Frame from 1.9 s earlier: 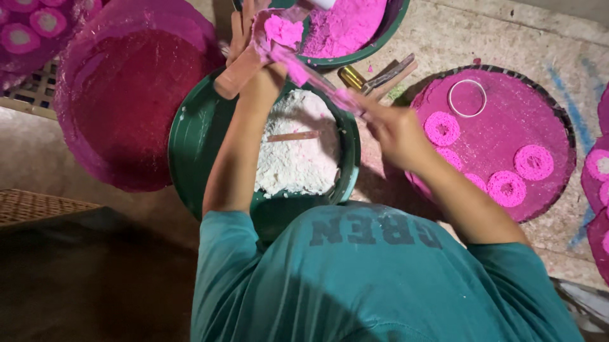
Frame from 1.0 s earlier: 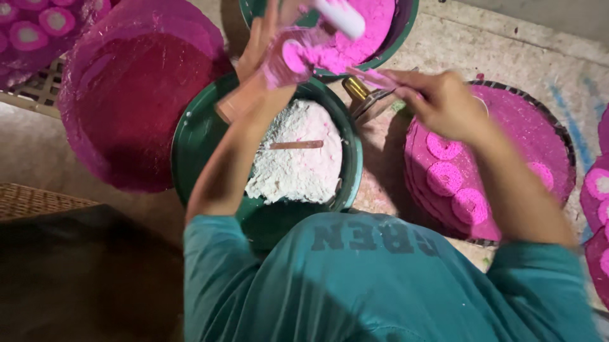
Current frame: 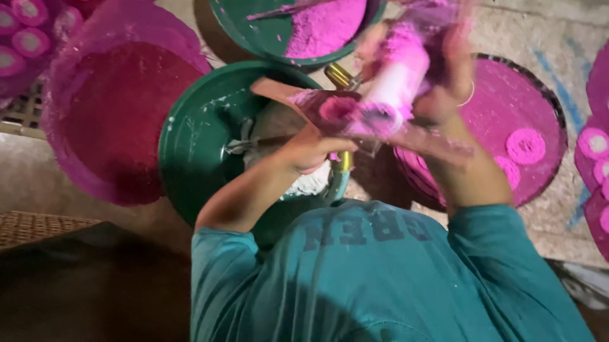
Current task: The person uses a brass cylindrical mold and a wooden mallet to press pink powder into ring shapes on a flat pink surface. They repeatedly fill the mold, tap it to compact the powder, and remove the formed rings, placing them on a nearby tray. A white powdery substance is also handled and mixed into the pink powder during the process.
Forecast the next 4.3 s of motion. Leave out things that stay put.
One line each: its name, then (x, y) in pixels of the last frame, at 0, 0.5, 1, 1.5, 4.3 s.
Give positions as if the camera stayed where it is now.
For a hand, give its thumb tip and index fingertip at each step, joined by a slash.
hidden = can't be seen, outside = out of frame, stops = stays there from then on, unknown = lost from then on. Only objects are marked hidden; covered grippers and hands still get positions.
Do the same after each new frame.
pink-stained wooden press with brass cylinder: (366, 109) (414, 168) (602, 158) outside (567, 101)
thin white guide ring: (461, 91) (461, 91) (506, 87) (487, 127) (487, 127)
round tray lined with pink sheets: (485, 133) (485, 133) (485, 133) (501, 139) (525, 140)
left hand: (357, 139)/(365, 118) (425, 183)/(430, 167) (489, 112)/(501, 86) (424, 139)/(414, 120) (459, 86)/(446, 70)
right hand: (453, 41)/(407, 34) (455, 194)/(459, 178) outside/(567, 198) outside (599, 98)/(581, 120)

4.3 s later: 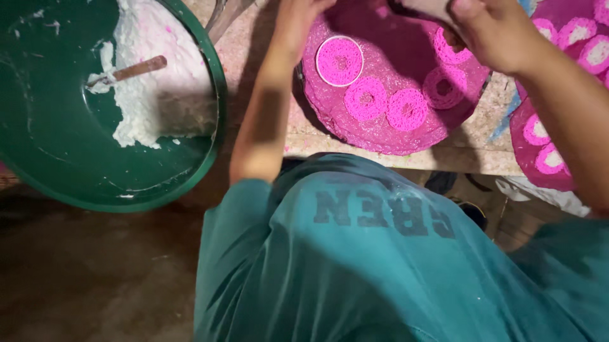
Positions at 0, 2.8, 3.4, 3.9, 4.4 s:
pink-stained wooden press with brass cylinder: (433, 10) outside (547, 96) (547, 117) (381, 241)
thin white guide ring: (340, 61) (344, 25) (376, 35) (380, 69) (389, 83)
left hand: outside outside (380, 67)/outside (408, 94)/(424, 21) (387, 243)/(385, 226)
right hand: (460, 2)/(450, 35) outside/(486, 35) (563, 145)/(511, 131) (531, 166)/(501, 146) (440, 243)/(433, 190)

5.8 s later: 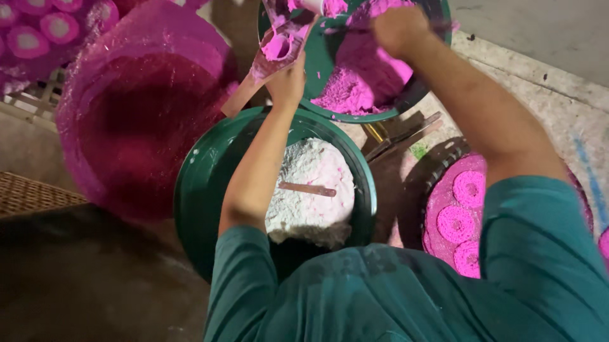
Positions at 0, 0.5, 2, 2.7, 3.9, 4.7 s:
pink-stained wooden press with brass cylinder: (278, 49) (276, 49) (336, 144) (283, 106) (232, 76) (434, 227)
pink-coated spatula: (371, 28) (378, 48) (363, 157) (397, 114) (408, 73) hidden
left hand: (299, 50)/(298, 61) (299, 51)/(298, 60) (346, 148)/(349, 119) (304, 102)/(298, 79) (264, 79)/(264, 76) (429, 248)/(433, 213)
right hand: (386, 36)/(390, 37) (387, 59)/(390, 59) (384, 171)/(380, 157) (446, 146)/(436, 124) (422, 83)/(413, 65) (496, 290)/(497, 277)

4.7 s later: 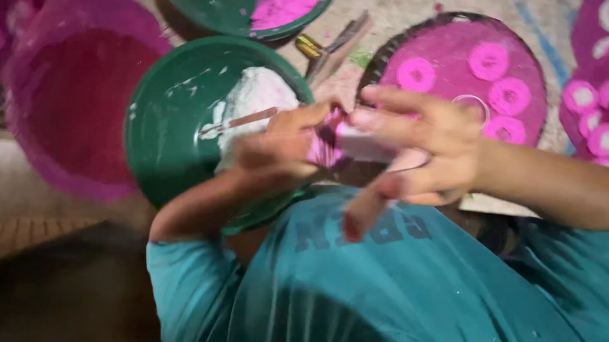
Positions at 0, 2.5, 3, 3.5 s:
pink-stained wooden press with brass cylinder: (338, 143) (549, 92) (526, 95) outside
right hand: (399, 184)/(382, 167) (602, 101)/(598, 137) (570, 107)/(569, 133) outside

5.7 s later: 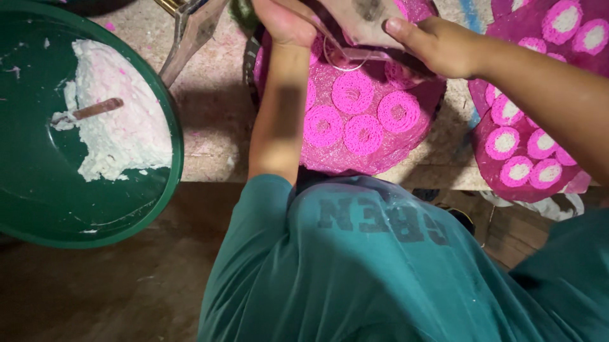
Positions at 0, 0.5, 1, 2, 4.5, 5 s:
pink-stained wooden press with brass cylinder: (366, 17) (354, 11) (438, 14) (576, 98) (320, 53) (310, 57)
round tray lined with pink sheets: (347, 81) (347, 81) (347, 81) (365, 77) (380, 81) (380, 81)
right hand: (394, 24)/(413, 71) (376, 16)/(394, 39) (468, 9)/(463, 42) (584, 147)/(515, 143) (354, 48)/(378, 62) (345, 49)/(360, 59)

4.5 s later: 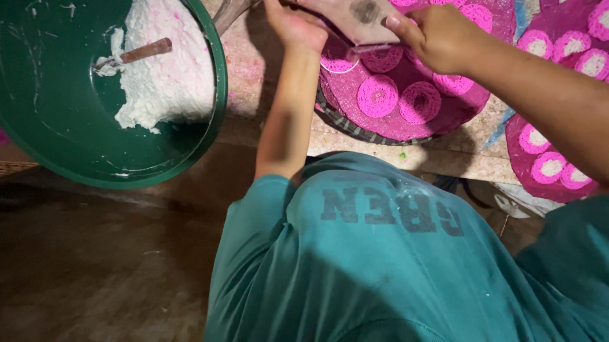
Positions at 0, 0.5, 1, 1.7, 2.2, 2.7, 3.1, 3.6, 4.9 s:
pink-stained wooden press with brass cylinder: (357, 17) (346, 21) (439, 9) (490, 38) (502, 16) outside outside stops
white-stained wooden press with brass cylinder: (231, 11) (231, 11) (231, 11) (231, 11) (231, 11) (231, 11) outside outside outside
thin white guide ring: (338, 53) (338, 53) (331, 48) (339, 54) (336, 52) (264, 124) (252, 125) (235, 133) (235, 133)
right hand: (390, 24)/(411, 44) (380, 26)/(393, 40) outside/(450, 28) (515, 67)/(462, 88) (521, 45)/(472, 54) outside outside (394, 15)/outside (49, 41)/outside

